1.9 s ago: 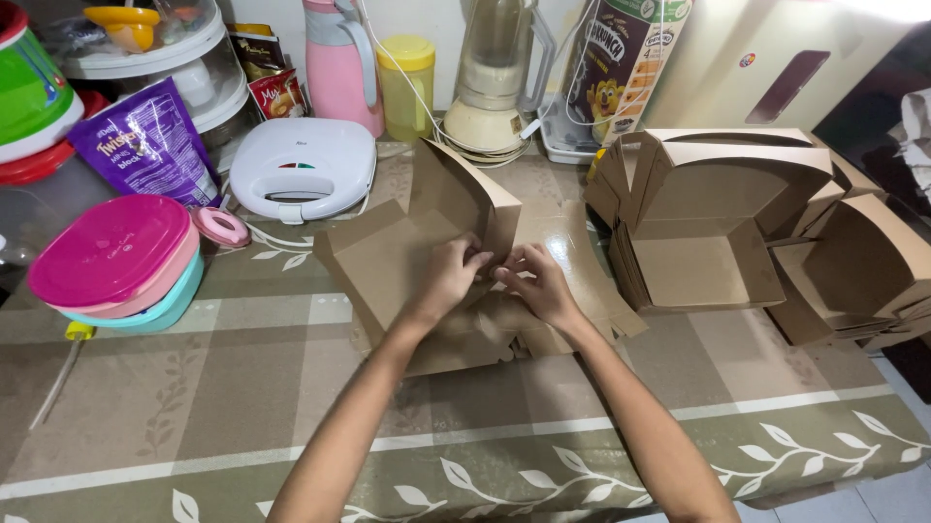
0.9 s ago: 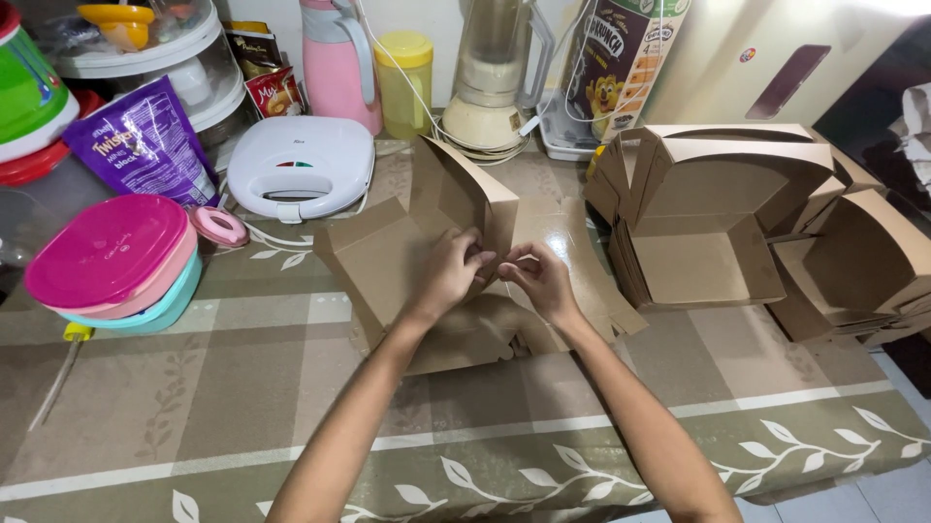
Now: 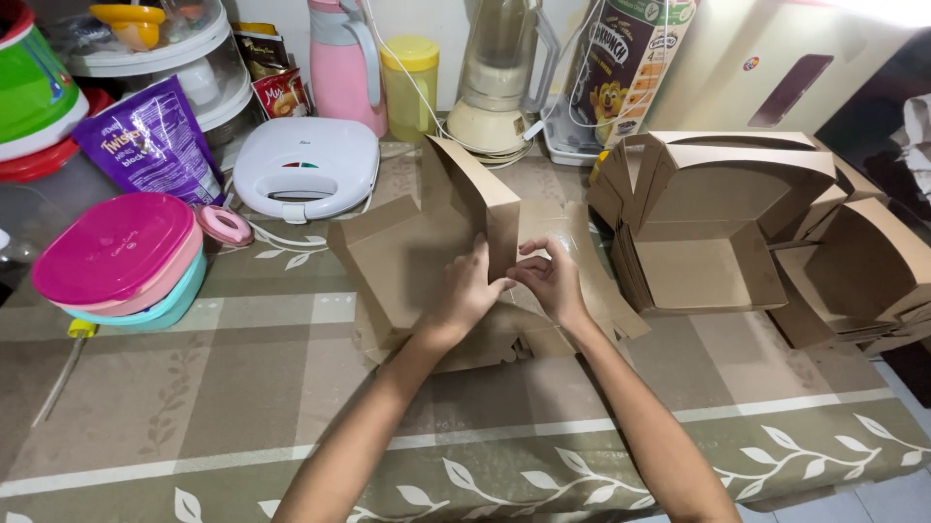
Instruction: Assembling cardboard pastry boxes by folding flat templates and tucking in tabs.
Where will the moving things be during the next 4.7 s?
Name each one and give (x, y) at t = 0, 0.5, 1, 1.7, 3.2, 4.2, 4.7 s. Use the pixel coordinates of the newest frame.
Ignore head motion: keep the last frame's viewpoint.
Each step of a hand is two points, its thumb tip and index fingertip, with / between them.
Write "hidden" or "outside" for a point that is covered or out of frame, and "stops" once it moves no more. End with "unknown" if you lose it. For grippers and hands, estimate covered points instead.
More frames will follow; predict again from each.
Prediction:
brown cardboard pastry box: (432, 244) (442, 249) (458, 245) (492, 236) (481, 224) stops
left hand: (512, 279)/(485, 243) (512, 289)/(503, 260) (519, 264)/(507, 247) (493, 324)/(486, 323) (456, 299)/(465, 300) (459, 303)/(467, 301) (461, 307)/(467, 306)
right hand: (511, 269)/(522, 248) (504, 292)/(499, 234) (534, 275)/(520, 221) (546, 307)/(543, 276) (478, 311)/(493, 323) (482, 346)/(483, 322) (475, 315)/(486, 321)

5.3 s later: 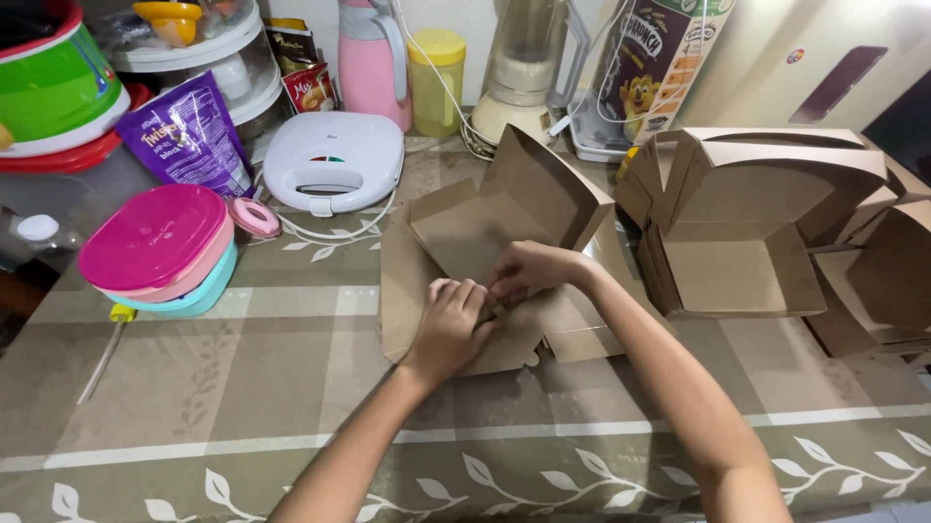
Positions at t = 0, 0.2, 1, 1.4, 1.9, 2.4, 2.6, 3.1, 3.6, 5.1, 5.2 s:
brown cardboard pastry box: (509, 221) (509, 220) (512, 221) (512, 221) (512, 220) (517, 221) (518, 229) (532, 202) (518, 179) (475, 216) (475, 216)
left hand: (497, 328)/(485, 305) (489, 326)/(484, 304) (490, 319)/(483, 311) (496, 318)/(486, 316) (501, 316)/(497, 308) (509, 319)/(500, 293) (506, 316)/(499, 304) (493, 259)/(509, 245) (511, 249)/(501, 261) (511, 295)/(498, 307) (513, 298)/(500, 309)
right hand: (495, 295)/(497, 299) (495, 304)/(492, 306) (496, 292)/(507, 301) (491, 296)/(506, 300) (495, 300)/(505, 305) (447, 291)/(441, 267) (483, 296)/(471, 283) (566, 271)/(566, 271) (577, 244)/(560, 243) (526, 284)/(518, 278) (525, 284)/(518, 280)

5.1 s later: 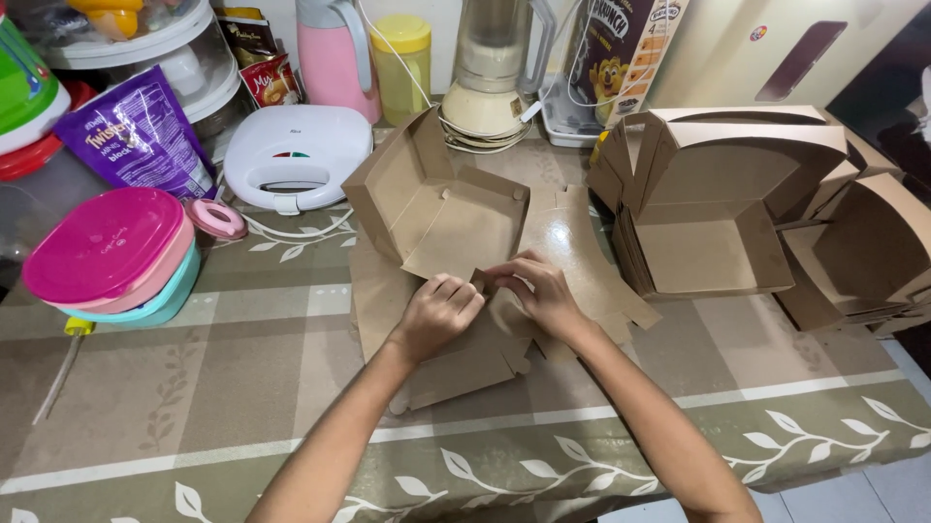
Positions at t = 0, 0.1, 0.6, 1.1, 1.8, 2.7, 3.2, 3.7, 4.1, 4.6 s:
brown cardboard pastry box: (441, 211) (442, 212) (442, 215) (443, 214) (448, 210) (441, 212) (438, 214) (430, 218) (466, 241) (485, 248)
left hand: (482, 290)/(469, 303) (483, 293)/(471, 305) (485, 297)/(474, 307) (482, 296)/(474, 308) (476, 292)/(471, 304) (481, 306)/(484, 282) (488, 305)/(484, 288) (526, 211)/(518, 177) (400, 215)/(363, 173) (414, 223)/(409, 224)
right hand: (497, 278)/(489, 272) (496, 278)/(488, 275) (494, 282)/(487, 279) (496, 284)/(490, 279) (495, 282)/(482, 284) (489, 285)/(487, 287) (491, 283)/(485, 281) (492, 278)/(519, 213) (535, 225)/(526, 230) (533, 218)/(535, 220)

